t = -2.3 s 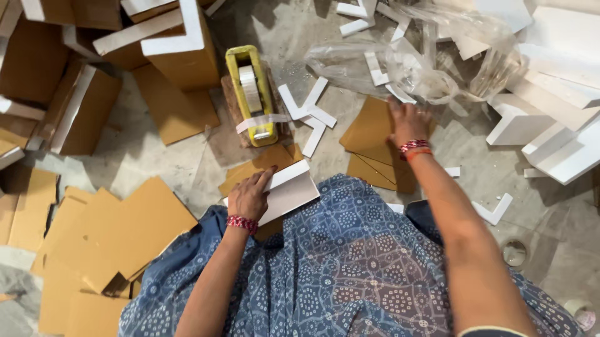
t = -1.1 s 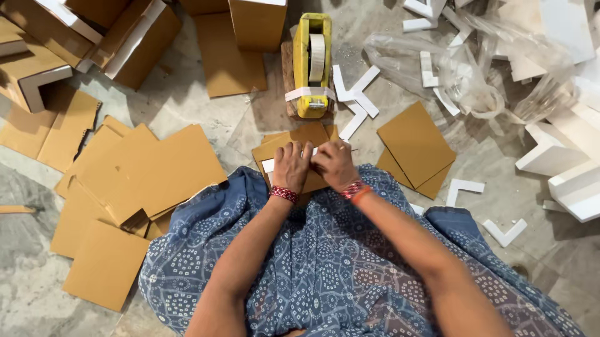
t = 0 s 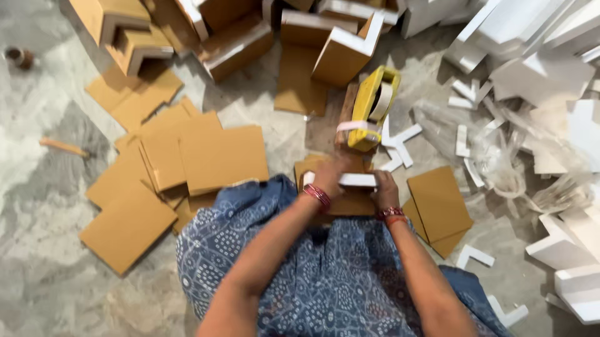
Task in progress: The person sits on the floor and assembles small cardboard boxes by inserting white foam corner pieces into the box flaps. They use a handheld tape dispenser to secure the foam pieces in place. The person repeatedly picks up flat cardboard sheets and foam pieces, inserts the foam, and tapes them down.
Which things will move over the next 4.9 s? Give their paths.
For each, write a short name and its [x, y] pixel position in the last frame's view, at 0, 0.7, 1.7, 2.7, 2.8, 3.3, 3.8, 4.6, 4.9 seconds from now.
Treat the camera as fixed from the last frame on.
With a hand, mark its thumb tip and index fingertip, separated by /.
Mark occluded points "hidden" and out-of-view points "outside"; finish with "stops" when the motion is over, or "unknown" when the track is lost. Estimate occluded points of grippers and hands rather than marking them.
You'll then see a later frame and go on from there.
white foam corner piece: [345, 180] [339, 176] [338, 169] [331, 168] [336, 168] [332, 173] [339, 166] [373, 179] [382, 180]
small brown cardboard sheet: [349, 201] [336, 197] [343, 191] [337, 192] [343, 192] [338, 196] [343, 190] [365, 200] [374, 197]
large brown cardboard sheet: [347, 167] [338, 163] [349, 160] [348, 160] [356, 159] [338, 161] [342, 155] hidden hidden
left hand: [341, 187]/[346, 161] [308, 182]/[314, 169] [341, 176]/[350, 163] [341, 174]/[355, 165] [341, 174]/[355, 163] [346, 176]/[356, 167] [344, 176]/[354, 169] [346, 178]/[349, 159] [347, 178]/[350, 162]
right hand: [377, 188]/[371, 171] [375, 188]/[372, 166] [368, 128]/[374, 137] [360, 182]/[365, 176] [368, 170]/[370, 167] [354, 168]/[354, 170] [367, 176]/[369, 170] [374, 127]/[374, 132] [359, 187]/[355, 189]

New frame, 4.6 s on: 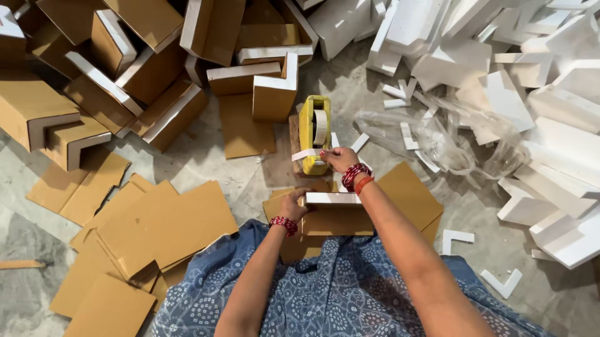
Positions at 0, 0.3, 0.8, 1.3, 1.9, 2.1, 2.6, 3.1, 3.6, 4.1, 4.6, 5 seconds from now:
white foam corner piece: [337, 198] [346, 196] [346, 202] [346, 210] [346, 210] [345, 207] [348, 166] [294, 195] [293, 197] [294, 196] [297, 198] [295, 203]
small brown cardboard sheet: [337, 220] [344, 215] [349, 222] [340, 231] [340, 229] [341, 228] [346, 199] [306, 214] [306, 216] [308, 217] [310, 216] [309, 222]
large brown cardboard sheet: hidden hidden hidden hidden [322, 195] [322, 194] hidden hidden hidden hidden [304, 184] [303, 190]
left hand: [313, 206]/[310, 187] [315, 205]/[313, 189] [319, 214]/[319, 196] [311, 213]/[314, 204] [307, 214]/[313, 201] [307, 216]/[311, 206] [334, 197]/[326, 187] [303, 197]/[311, 188] [301, 198]/[310, 188] [303, 202]/[311, 192] stops
right hand: [322, 152]/[324, 155] [326, 211]/[325, 213] [322, 220]/[317, 216] [323, 183]/[320, 182] [330, 203]/[335, 199] [324, 195]/[326, 190] [358, 192]/[370, 181] [338, 166]/[340, 167] [336, 203]/[333, 205] [325, 202]/[334, 199] [320, 176]/[317, 174] [317, 192]/[318, 193]

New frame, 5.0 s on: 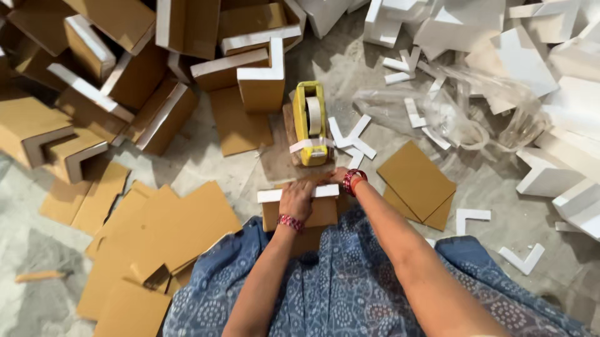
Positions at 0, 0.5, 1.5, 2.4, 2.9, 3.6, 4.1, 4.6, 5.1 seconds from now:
white foam corner piece: [298, 194] [307, 186] [347, 183] [341, 194] [349, 192] [341, 205] hidden hidden hidden
small brown cardboard sheet: [314, 212] [312, 209] [348, 203] [339, 216] [345, 214] [342, 228] hidden hidden hidden
large brown cardboard sheet: [305, 180] hidden hidden hidden [321, 182] [326, 193] hidden hidden hidden
white foam corner piece: [544, 175] [544, 175] [544, 175] [544, 175] [544, 175] [544, 175] [544, 175] [538, 182] [472, 184]
left hand: [309, 193]/[315, 184] [301, 189]/[306, 180] [319, 193]/[316, 177] [318, 202]/[318, 193] [315, 197]/[312, 190] [312, 221]/[316, 202] [294, 224]/[285, 187] [287, 226]/[276, 188] [290, 224]/[278, 186]
right hand: [321, 178]/[322, 179] [327, 194]/[328, 177] [327, 209]/[326, 207] [328, 184]/[333, 178] [322, 189]/[327, 187] [357, 202]/[350, 199] [545, 122]/[560, 105] [506, 178]/[524, 162] [473, 183]/[474, 175]

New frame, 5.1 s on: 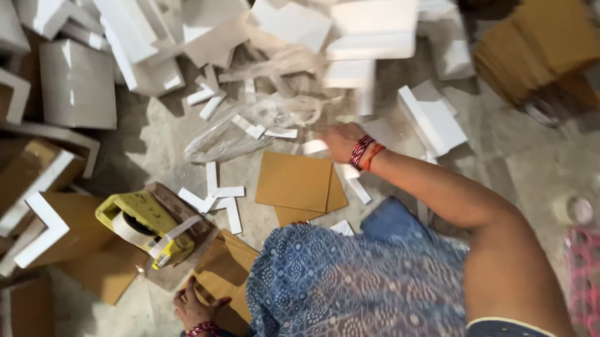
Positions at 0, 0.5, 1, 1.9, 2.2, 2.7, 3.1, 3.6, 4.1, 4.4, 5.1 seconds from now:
white foam corner piece: [330, 150] [283, 226] [290, 203] [246, 302] [234, 302] [241, 271] [243, 265] [242, 262] [231, 265] [226, 275] [209, 281]
large brown cardboard sheet: [225, 276] [229, 271] [235, 273] [215, 281] [203, 289] [210, 260] [206, 259] [205, 260] [209, 264] [205, 269] [198, 271]
small brown cardboard sheet: [293, 182] [293, 182] [293, 182] [293, 182] [293, 182] [293, 182] [293, 170] [282, 188] [244, 297] [239, 299] [232, 293]
left hand: [228, 298]/[191, 277] [213, 278]/[196, 267] [207, 279]/[193, 269] [194, 285]/[186, 276] [201, 283]/[199, 273] [225, 281]/[214, 270] [224, 279]/[211, 266] [226, 273]/[213, 262] [237, 275]/[221, 260] [218, 288]/[213, 278] [220, 279]/[211, 268]
right hand: [331, 146]/[328, 139] [315, 196]/[286, 166] [297, 199]/[289, 177] [253, 288]/[237, 298] [230, 283]/[208, 280] [237, 236]/[227, 223] [308, 187]/[298, 145] [302, 184]/[294, 170] [242, 272]/[237, 269] [238, 272]/[231, 271] [242, 254]/[225, 248]

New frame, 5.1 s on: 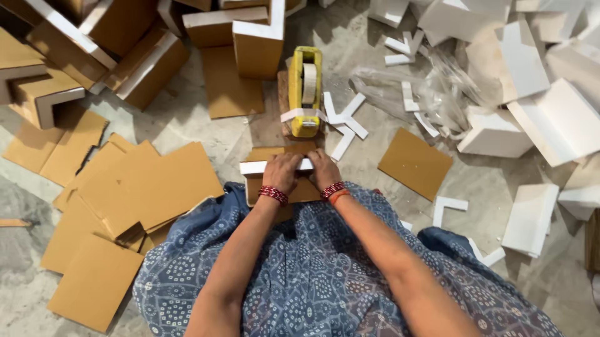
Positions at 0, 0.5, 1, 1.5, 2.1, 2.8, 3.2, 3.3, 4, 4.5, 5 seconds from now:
white foam corner piece: [279, 167] [278, 163] [279, 162] [282, 163] [287, 168] [290, 164] [325, 161] [326, 161] [336, 168] [329, 167] [332, 173]
large brown cardboard sheet: [286, 152] [279, 149] [282, 148] [286, 147] [289, 152] [292, 152] [300, 153] [302, 153] [314, 154] [307, 154] [304, 158]
small brown cardboard sheet: [292, 189] [296, 182] [294, 182] [297, 185] [302, 189] [291, 185] [325, 185] [325, 186] [340, 190] [325, 193] [325, 194]
left hand: [296, 171]/[301, 158] [292, 167]/[294, 154] [293, 166]/[296, 153] [297, 169]/[301, 155] [303, 168]/[304, 159] [271, 171]/[272, 158] [299, 168]/[298, 151] [301, 170]/[299, 152] [301, 172]/[302, 152] [303, 177]/[300, 166] [300, 174]/[297, 163]
right hand: [312, 173]/[308, 157] [308, 112]/[314, 117] [314, 178]/[318, 172] [328, 154]/[327, 148] [309, 159]/[314, 158] [322, 167]/[317, 155] [313, 113]/[316, 114] [309, 110]/[314, 114] [309, 176]/[307, 179] [316, 159]/[319, 160] [310, 162]/[313, 161]

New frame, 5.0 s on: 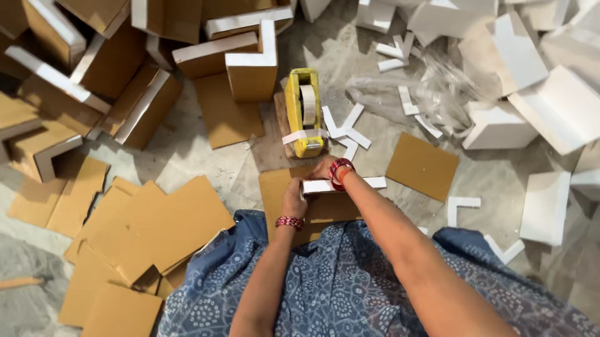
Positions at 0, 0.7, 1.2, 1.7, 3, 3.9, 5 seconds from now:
white foam corner piece: [339, 185] [325, 172] [295, 174] [288, 182] [293, 183] [297, 172] [342, 183]
large brown cardboard sheet: [309, 172] [320, 160] [310, 164] [299, 168] [295, 168] [298, 161] hidden
small brown cardboard sheet: [334, 207] [325, 200] [309, 193] [303, 204] [309, 202] [301, 195] [348, 203]
left hand: [307, 190]/[303, 179] [307, 183]/[299, 164] [301, 180]/[302, 161] [295, 186]/[303, 179] [301, 187]/[308, 177] [280, 181]/[279, 170] [307, 191]/[310, 173]
right hand: [315, 175]/[318, 173] [331, 180]/[332, 163] [342, 186]/[346, 188] [313, 133]/[320, 137] [311, 163]/[314, 163] [329, 170]/[324, 164] [317, 195]/[314, 195]

